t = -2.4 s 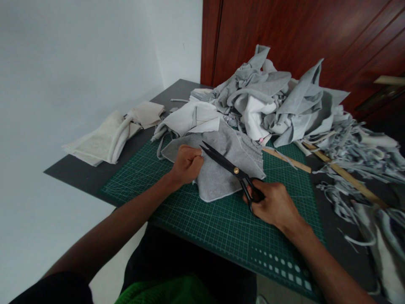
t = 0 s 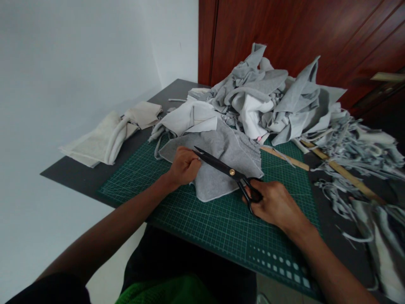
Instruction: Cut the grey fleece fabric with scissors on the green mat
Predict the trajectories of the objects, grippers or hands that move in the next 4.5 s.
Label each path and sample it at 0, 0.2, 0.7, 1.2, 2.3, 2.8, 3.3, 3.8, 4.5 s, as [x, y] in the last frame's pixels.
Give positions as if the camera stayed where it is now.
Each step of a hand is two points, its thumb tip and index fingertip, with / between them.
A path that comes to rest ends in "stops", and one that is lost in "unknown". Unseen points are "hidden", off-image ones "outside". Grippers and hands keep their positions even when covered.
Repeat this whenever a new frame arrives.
black tailor's scissors: [232, 172] [233, 172] [231, 172] [235, 166] [234, 165] [242, 157] [241, 158] [248, 154] [253, 153]
left hand: [198, 158]/[191, 169] [197, 157]/[192, 169] [198, 157]/[188, 170] [198, 159]/[186, 168] [195, 147]/[192, 167] [237, 185]/[217, 195] [226, 167]/[218, 192] [233, 166]/[230, 169] [223, 155]/[222, 164]
right hand: [248, 195]/[252, 200] [251, 195]/[253, 199] [251, 196]/[251, 200] [245, 192]/[250, 198] [231, 192]/[236, 194] [228, 193]/[231, 189] [227, 190]/[233, 192] [233, 184]/[238, 188] [236, 182]/[240, 185]

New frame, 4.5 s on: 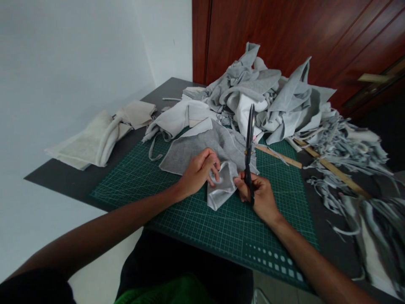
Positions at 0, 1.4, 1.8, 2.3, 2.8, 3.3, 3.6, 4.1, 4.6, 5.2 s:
left hand: [219, 155]/[218, 164] [229, 172]/[226, 177] [220, 160]/[220, 165] [219, 163]/[219, 158] [230, 174]/[224, 180] [223, 167]/[224, 171] [210, 151]/[208, 162] [229, 179]/[231, 170] [229, 177]/[228, 172] [223, 172]/[224, 175]
right hand: [232, 182]/[236, 185] [234, 179]/[237, 185] [236, 176]/[239, 185] [236, 176]/[240, 186] [230, 183]/[235, 186] [233, 179]/[237, 185] [237, 175]/[241, 185] [234, 178]/[238, 186] [232, 182]/[236, 186] [230, 184]/[235, 187]

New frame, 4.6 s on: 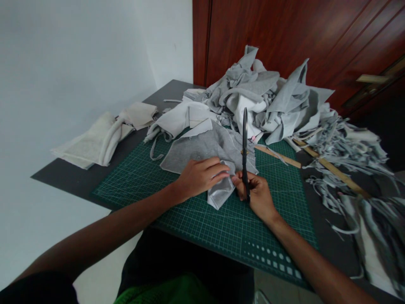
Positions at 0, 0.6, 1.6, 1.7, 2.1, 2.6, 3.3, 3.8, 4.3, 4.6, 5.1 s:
left hand: [227, 176]/[227, 171] [222, 171]/[223, 174] [225, 176]/[225, 171] [225, 174]/[224, 172] [222, 169]/[221, 170] [204, 148]/[204, 143] [219, 170]/[226, 171] [217, 158]/[218, 158] [210, 150]/[209, 156] [205, 143]/[204, 150] [201, 141]/[201, 146]

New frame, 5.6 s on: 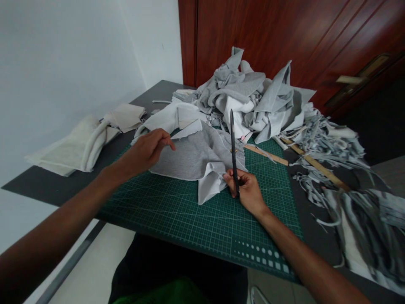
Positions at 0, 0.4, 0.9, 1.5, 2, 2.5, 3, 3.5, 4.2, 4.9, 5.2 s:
black tailor's scissors: [234, 152] [235, 151] [235, 150] [238, 148] [240, 148] [248, 147] [244, 150] [279, 141] [274, 139] [273, 135] [245, 143]
left hand: [169, 141]/[171, 146] [133, 126]/[129, 129] [107, 124]/[107, 119] [222, 188]/[218, 184] [210, 180]/[210, 193] [219, 179]/[220, 191] [205, 173]/[208, 190] [181, 162]/[177, 168] [187, 165]/[189, 177] [203, 167]/[198, 184] [206, 154]/[201, 168]
right hand: [222, 177]/[228, 183] [224, 176]/[232, 185] [224, 176]/[229, 183] [224, 178]/[226, 180] [231, 173]/[235, 187] [230, 173]/[237, 180] [225, 186]/[236, 188] [247, 173]/[256, 180] [247, 167]/[255, 173] [254, 157]/[257, 164] [243, 165]/[247, 164]

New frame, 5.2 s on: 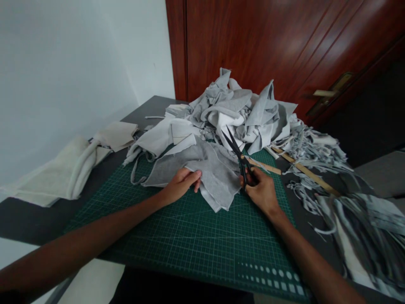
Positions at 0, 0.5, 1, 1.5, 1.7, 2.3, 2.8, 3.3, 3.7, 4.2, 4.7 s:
black tailor's scissors: [240, 157] [234, 167] [233, 183] [233, 184] [234, 184] [234, 185] [233, 186] [232, 187] stops
left hand: [204, 172]/[199, 186] [194, 172]/[190, 181] [188, 172]/[186, 185] [190, 175]/[190, 186] [190, 177]/[190, 187] [191, 178]/[190, 189] [193, 179]/[189, 191] [195, 182]/[188, 194] [193, 182]/[189, 192] [192, 180]/[185, 188] [191, 181]/[188, 187]
right hand: [240, 179]/[244, 178] [237, 189]/[242, 186] [240, 197]/[242, 194] [243, 197]/[244, 194] [244, 196]/[245, 194] [245, 196]/[245, 194] [244, 197]/[244, 195] [243, 199]/[242, 196] [241, 202]/[241, 199] [243, 199]/[242, 196] [240, 200]/[241, 197]

